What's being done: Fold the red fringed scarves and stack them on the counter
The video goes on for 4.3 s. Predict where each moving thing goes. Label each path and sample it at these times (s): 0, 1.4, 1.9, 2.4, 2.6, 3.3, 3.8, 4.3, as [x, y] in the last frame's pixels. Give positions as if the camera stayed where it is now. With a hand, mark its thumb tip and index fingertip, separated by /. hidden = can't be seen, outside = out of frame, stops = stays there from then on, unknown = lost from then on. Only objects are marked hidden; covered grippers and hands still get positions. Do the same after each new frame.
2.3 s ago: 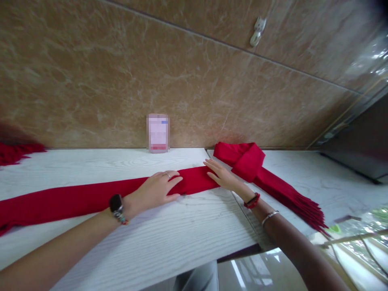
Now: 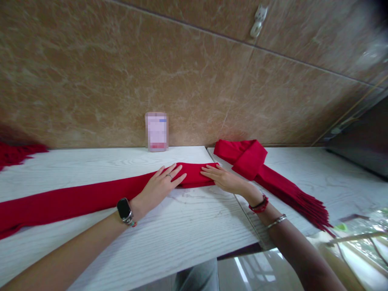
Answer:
long red fringed scarf: [100, 196] [113, 189] [113, 189] [108, 192] [99, 191] [91, 195] [93, 194] [94, 193]
left hand: [169, 181]/[185, 176] [198, 182]/[201, 171] [196, 181]/[195, 167] [187, 178]/[186, 162] [164, 182]/[166, 168] [149, 192]/[159, 184] [144, 189]/[164, 183] [137, 189]/[160, 184]
right hand: [215, 179]/[199, 174] [208, 174]/[203, 163] [211, 170]/[205, 158] [214, 169]/[209, 158] [203, 177]/[195, 165] [176, 193]/[168, 180] [184, 192]/[175, 180] [182, 188]/[173, 177]

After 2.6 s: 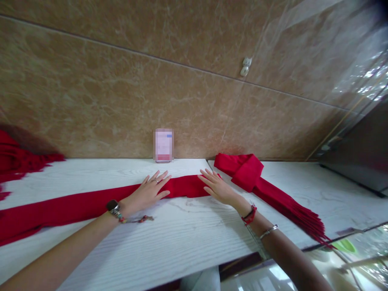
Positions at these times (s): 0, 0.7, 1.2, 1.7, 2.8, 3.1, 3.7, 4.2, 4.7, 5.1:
long red fringed scarf: [112, 197] [104, 201] [105, 201] [106, 200] [106, 199] [108, 201] [109, 201] [103, 199] [106, 205] [104, 206]
left hand: [169, 192]/[172, 178] [156, 200]/[165, 193] [152, 197]/[169, 192] [145, 197]/[166, 193] [145, 200]/[162, 197] [159, 198]/[173, 193] [161, 203]/[165, 190] [150, 212]/[154, 190] [79, 224]/[91, 204] [58, 224]/[71, 202]
right hand: [205, 188]/[198, 176] [180, 202]/[174, 189] [188, 201]/[179, 190] [186, 197]/[178, 187] [191, 202]/[186, 186] [197, 200]/[191, 186] [185, 192]/[179, 181] [166, 202]/[162, 186] [163, 209]/[160, 192] [114, 222]/[110, 205]

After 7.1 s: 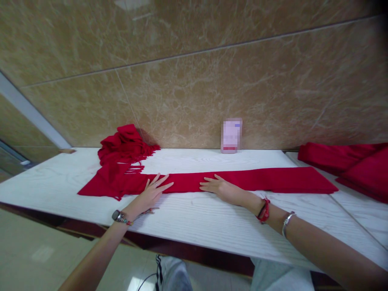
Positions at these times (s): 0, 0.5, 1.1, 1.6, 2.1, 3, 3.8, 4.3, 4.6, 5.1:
long red fringed scarf: [189, 183] [189, 182] [194, 182] [192, 182] [193, 180] [187, 178] [202, 183] [204, 182] [203, 181] [211, 179]
left hand: [160, 189]/[172, 183] [160, 195]/[169, 189] [184, 190]/[191, 180] [186, 183]/[187, 173] [184, 182]/[187, 173] [212, 181]/[214, 172] [205, 188]/[209, 182] [194, 184]/[210, 181] [195, 182]/[209, 178] [203, 182]/[214, 175]
right hand: [214, 191]/[199, 190] [213, 190]/[199, 189] [208, 197]/[200, 184] [202, 189]/[198, 177] [271, 184]/[262, 180] [227, 186]/[223, 173] [222, 192]/[215, 180] [224, 191]/[216, 180] [225, 186]/[216, 179] [226, 180]/[219, 174]

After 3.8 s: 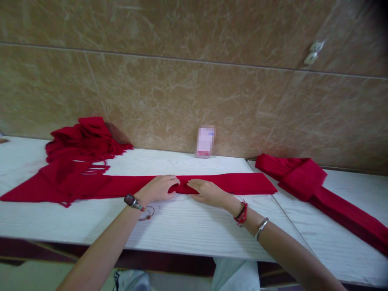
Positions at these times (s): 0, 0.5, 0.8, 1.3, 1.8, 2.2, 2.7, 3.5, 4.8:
long red fringed scarf: [173, 187] [175, 186] [175, 185] [183, 184] [188, 171] [192, 170] [203, 183] [190, 181] [190, 182]
left hand: [175, 192]/[180, 186] [165, 188]/[181, 185] [166, 186]/[181, 182] [174, 187]/[186, 179] [182, 179]/[188, 169] [217, 164]/[221, 152] [243, 182]/[253, 163] [227, 173]/[249, 171] [235, 181]/[249, 176]
right hand: [191, 196]/[186, 184] [194, 195]/[187, 184] [195, 191]/[188, 183] [196, 184]/[190, 178] [203, 171]/[197, 165] [235, 154]/[228, 141] unknown

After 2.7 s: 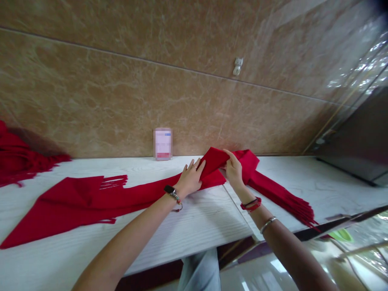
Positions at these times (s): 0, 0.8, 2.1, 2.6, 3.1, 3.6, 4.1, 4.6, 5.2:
long red fringed scarf: [161, 189] [147, 190] stops
left hand: [198, 180]/[205, 161] [184, 174]/[203, 169] [192, 181]/[204, 173] [195, 174]/[204, 169] [193, 182]/[201, 172] [198, 188]/[202, 175] stops

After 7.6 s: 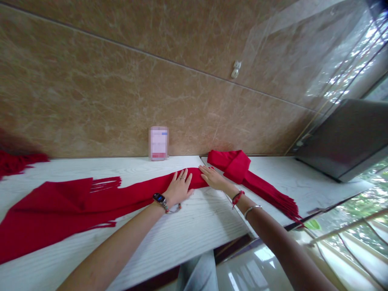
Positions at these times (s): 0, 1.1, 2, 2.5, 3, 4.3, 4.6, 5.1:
long red fringed scarf: [141, 193] [139, 194] [147, 190] [147, 190] [114, 207] [110, 204] [123, 198] [134, 194]
left hand: [192, 189]/[191, 174] [109, 190]/[109, 181] [35, 200]/[30, 192] unknown
right hand: [201, 175]/[197, 168] [159, 212]/[147, 206] [123, 209]/[115, 203] [127, 208]/[117, 203] [137, 203]/[121, 202] [178, 174]/[176, 164] [198, 179]/[194, 171] [199, 174]/[195, 168]

